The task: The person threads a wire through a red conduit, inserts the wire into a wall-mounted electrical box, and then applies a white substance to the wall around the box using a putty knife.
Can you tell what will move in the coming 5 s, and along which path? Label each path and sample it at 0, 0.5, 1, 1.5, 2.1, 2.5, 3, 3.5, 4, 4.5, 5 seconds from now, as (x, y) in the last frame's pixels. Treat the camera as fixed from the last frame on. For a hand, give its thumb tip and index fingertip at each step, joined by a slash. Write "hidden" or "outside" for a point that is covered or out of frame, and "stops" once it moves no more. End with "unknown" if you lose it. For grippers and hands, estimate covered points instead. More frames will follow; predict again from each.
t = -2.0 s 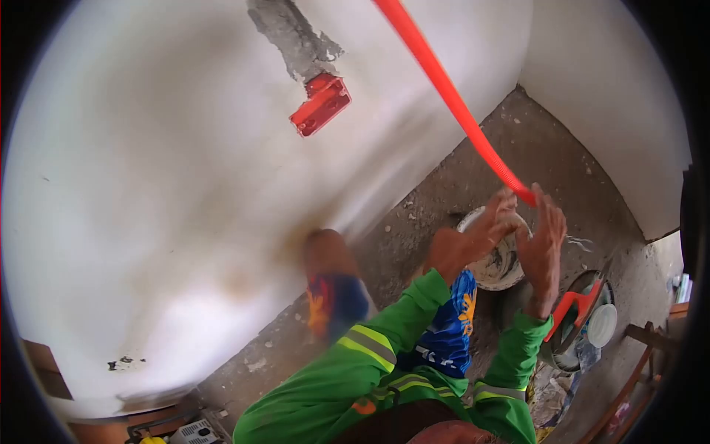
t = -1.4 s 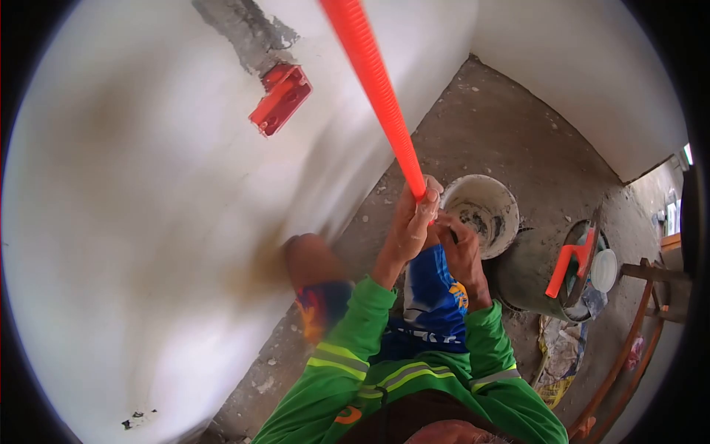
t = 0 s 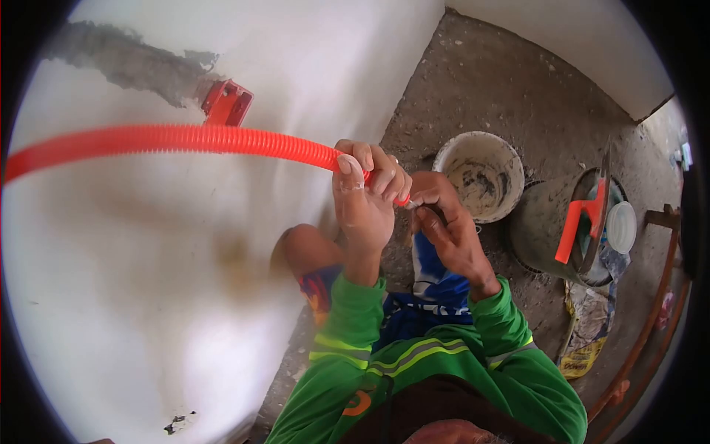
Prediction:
red corrugated conduit: (200, 138) (259, 111) (272, 116) (264, 122) (287, 139) (257, 230) (265, 269) (259, 212) (242, 210) (238, 231) (236, 234)
thin metal wire: (415, 203) (511, 205) (507, 209) (503, 209) (525, 198) (514, 203) (503, 218) (487, 229) (469, 226) (470, 195) (473, 195)
left hand: (329, 154)/(366, 167) (368, 131)/(400, 134) (369, 139)/(401, 131) (360, 149)/(393, 142) (500, 267)/(526, 233) (489, 235)/(497, 211) (467, 236)/(474, 227) (454, 234)/(451, 231) (440, 222)/(430, 226) (425, 209)/(428, 200) (432, 222)/(444, 196)
right hand: (425, 222)/(413, 202) (530, 229)/(497, 192) (543, 203)/(521, 196) (539, 196)/(518, 184) (546, 192)/(517, 167) (520, 203)/(513, 202) (502, 232)/(502, 231) (503, 234)/(491, 238) (484, 230)/(493, 220) (502, 206)/(497, 199) (505, 203)/(498, 196)

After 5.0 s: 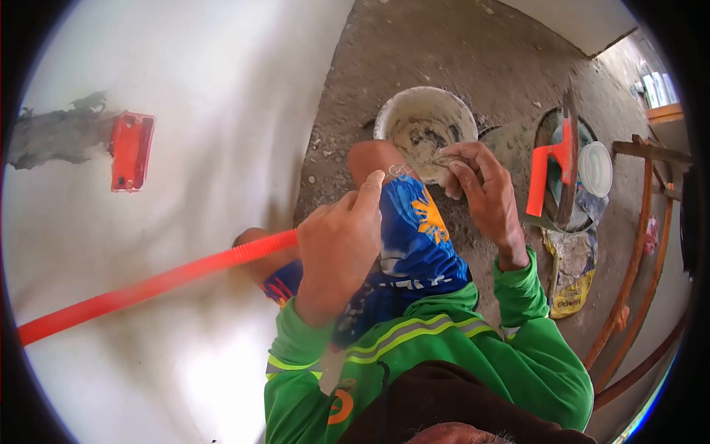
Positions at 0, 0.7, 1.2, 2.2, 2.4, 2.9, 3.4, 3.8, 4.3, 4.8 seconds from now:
red corrugated conduit: (166, 281) (141, 213) (169, 253) (162, 143) (165, 150) (165, 166) (207, 200) (183, 184) (189, 258) (189, 264)
thin metal wire: (416, 165) (398, 191) (405, 195) (384, 244) (384, 247) (377, 245) (452, 216) (458, 170) (456, 153) (445, 156)
left hand: (373, 206)/(380, 175) (306, 232)/(290, 199) (319, 208)/(311, 192) (278, 192)/(297, 180) (274, 190)/(304, 185) (227, 204)/(268, 182) (405, 355)/(427, 302) (435, 204)/(436, 171) (442, 192)/(447, 158) (421, 174)/(424, 139)
right hand: (457, 166)/(447, 159) (431, 196)/(428, 196) (407, 204)/(404, 212) (396, 249)/(391, 250) (390, 250)/(385, 254) (388, 251)/(378, 255) (466, 155)/(450, 179) (486, 153)/(464, 152) (466, 156)/(470, 134) (449, 150)/(463, 152)

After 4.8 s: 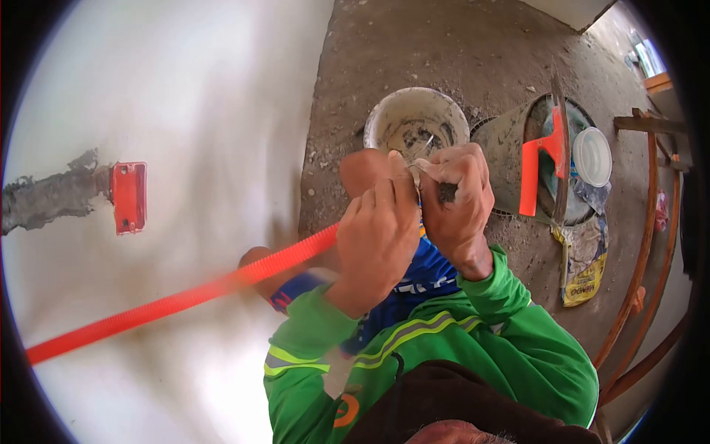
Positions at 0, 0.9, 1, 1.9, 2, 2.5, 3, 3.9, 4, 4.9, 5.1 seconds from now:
red corrugated conduit: (189, 297) (161, 255) (167, 265) (165, 277) (166, 284) (150, 272) (118, 284) (130, 280) (124, 275) (143, 314) (144, 291)
thin metal wire: (417, 172) (418, 169) (411, 167) (421, 154) (428, 156) (419, 180) (433, 214) (426, 159) (425, 161) (430, 158) (431, 161)
left hand: (396, 191)/(394, 156) (371, 206)/(381, 190) (376, 197)/(385, 175) (396, 172)/(389, 169) (406, 178)/(399, 172) (395, 179)/(397, 178) (398, 182)/(401, 184) (391, 143)/(388, 143) (389, 142)/(387, 146) (405, 159)/(394, 149) (409, 171)/(396, 172)
right hand: (420, 165)/(432, 167) (430, 161)/(435, 149) (422, 163)/(431, 151) (443, 152)/(441, 139) (442, 152)/(434, 141) (425, 152)/(401, 149) (462, 226)/(423, 202) (426, 166)/(411, 170) (437, 157)/(410, 163) (438, 167)/(419, 180) (431, 155)/(416, 160)

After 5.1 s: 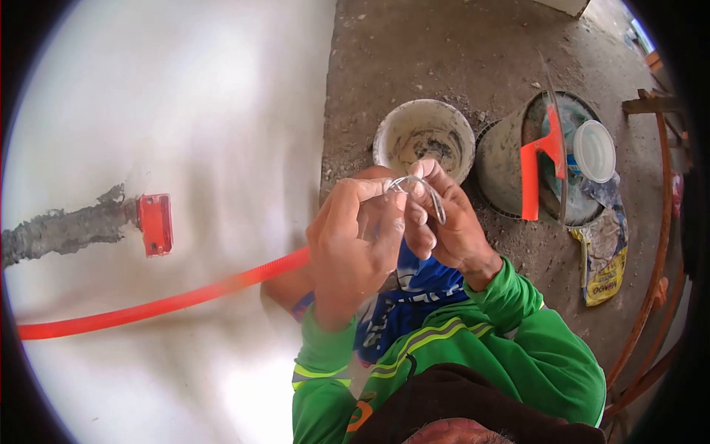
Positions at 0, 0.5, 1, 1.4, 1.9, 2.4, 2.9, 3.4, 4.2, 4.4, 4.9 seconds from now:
red corrugated conduit: (172, 303) (180, 312) (162, 280) (183, 325) (169, 292) (169, 273) (169, 281) (170, 297) (196, 327) (196, 328) (200, 333)
thin metal wire: (415, 181) (407, 186) (392, 202) (390, 194) (402, 197) (410, 214) (413, 232) (393, 240) (387, 185) (395, 177) (403, 185)
left hand: (392, 194)/(381, 195) (390, 187)/(374, 192) (368, 171)/(367, 191) (378, 174)/(362, 196) (384, 187)/(371, 199) (385, 201)/(380, 202) (394, 235)/(384, 231) (387, 264)/(388, 252) (367, 195)/(363, 200) (369, 196)/(363, 201) (389, 219)/(386, 220)
right hand: (415, 175)/(403, 181) (418, 206)/(406, 172) (428, 201)/(397, 194) (402, 228)/(392, 178) (414, 200)/(406, 183) (426, 214)/(402, 206) (417, 226)/(409, 227) (410, 215)/(401, 210) (394, 257)/(386, 267) (389, 246)/(377, 247) (427, 145)/(420, 140)

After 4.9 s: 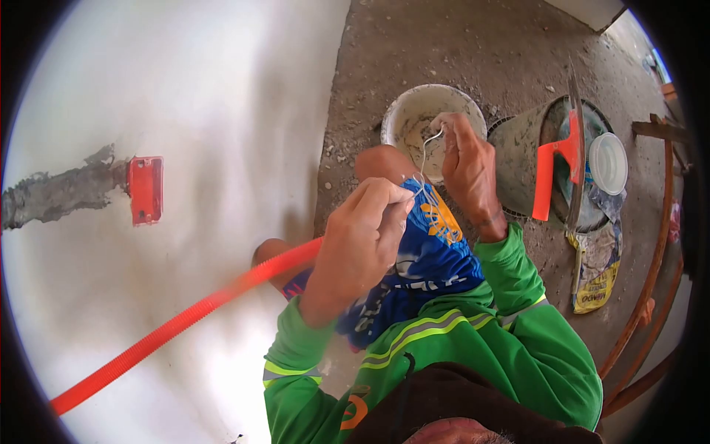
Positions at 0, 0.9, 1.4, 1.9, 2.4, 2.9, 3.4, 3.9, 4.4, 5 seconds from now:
red corrugated conduit: (189, 315) (167, 284) (179, 265) (188, 306) (180, 312) (151, 287) (174, 328) (160, 333) (109, 392) (143, 424)
thin metal wire: (423, 166) (387, 138) (407, 178) (432, 164) (417, 183) (389, 229) (425, 212) (396, 189) (291, 273) (269, 249)
left hand: (408, 200)/(404, 201) (374, 172)/(369, 172) (392, 200)/(391, 187) (391, 218)/(387, 214) (379, 213)/(373, 211) (357, 195)/(362, 197) (408, 255)/(412, 255) (343, 247)/(354, 229) (215, 339)/(229, 327) (231, 328)/(233, 317)
right hand: (449, 129)/(442, 122) (445, 146)/(430, 134) (431, 175)/(427, 171) (474, 87)/(467, 83) (498, 107)/(481, 110) (416, 322)/(400, 314) (391, 166)/(392, 156) (408, 224)/(399, 205) (376, 242)/(370, 247) (327, 208)/(340, 225)

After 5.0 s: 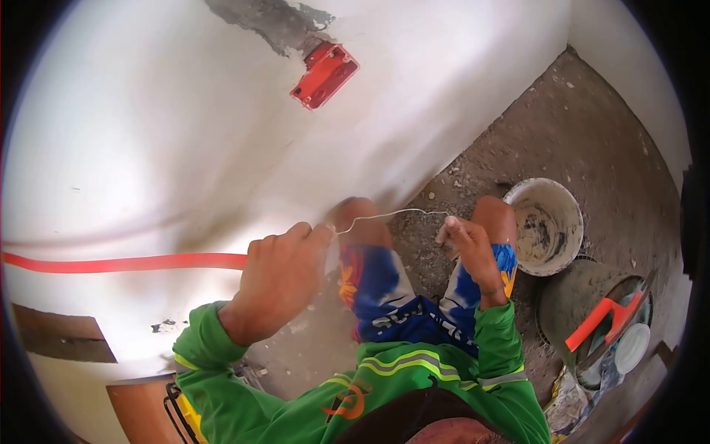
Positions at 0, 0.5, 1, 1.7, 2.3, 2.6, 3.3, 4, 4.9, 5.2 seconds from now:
red corrugated conduit: (139, 263) (144, 245) (172, 217) (181, 200) (154, 259) (165, 256) (40, 232) hidden hidden hidden
thin metal wire: (394, 212) (381, 221) (413, 175) (392, 284) (373, 236) (380, 234) (294, 84) outside (308, 69) (293, 80)
left hand: (318, 248)/(325, 240) (308, 243)/(314, 227) (343, 276)/(350, 231) (305, 260)/(314, 265) (227, 240)/(236, 248) (238, 267)/(261, 251) (60, 213)/(65, 150) (42, 162)/(53, 122) unknown
right hand: (451, 219)/(446, 238) (456, 220)/(452, 240) (479, 194)/(470, 221) (444, 285)/(453, 293) (423, 260)/(424, 258) (423, 233)/(430, 241) (378, 103)/(373, 111) (294, 8)/(293, 18) (321, 136)/(326, 162) (317, 141)/(358, 181)

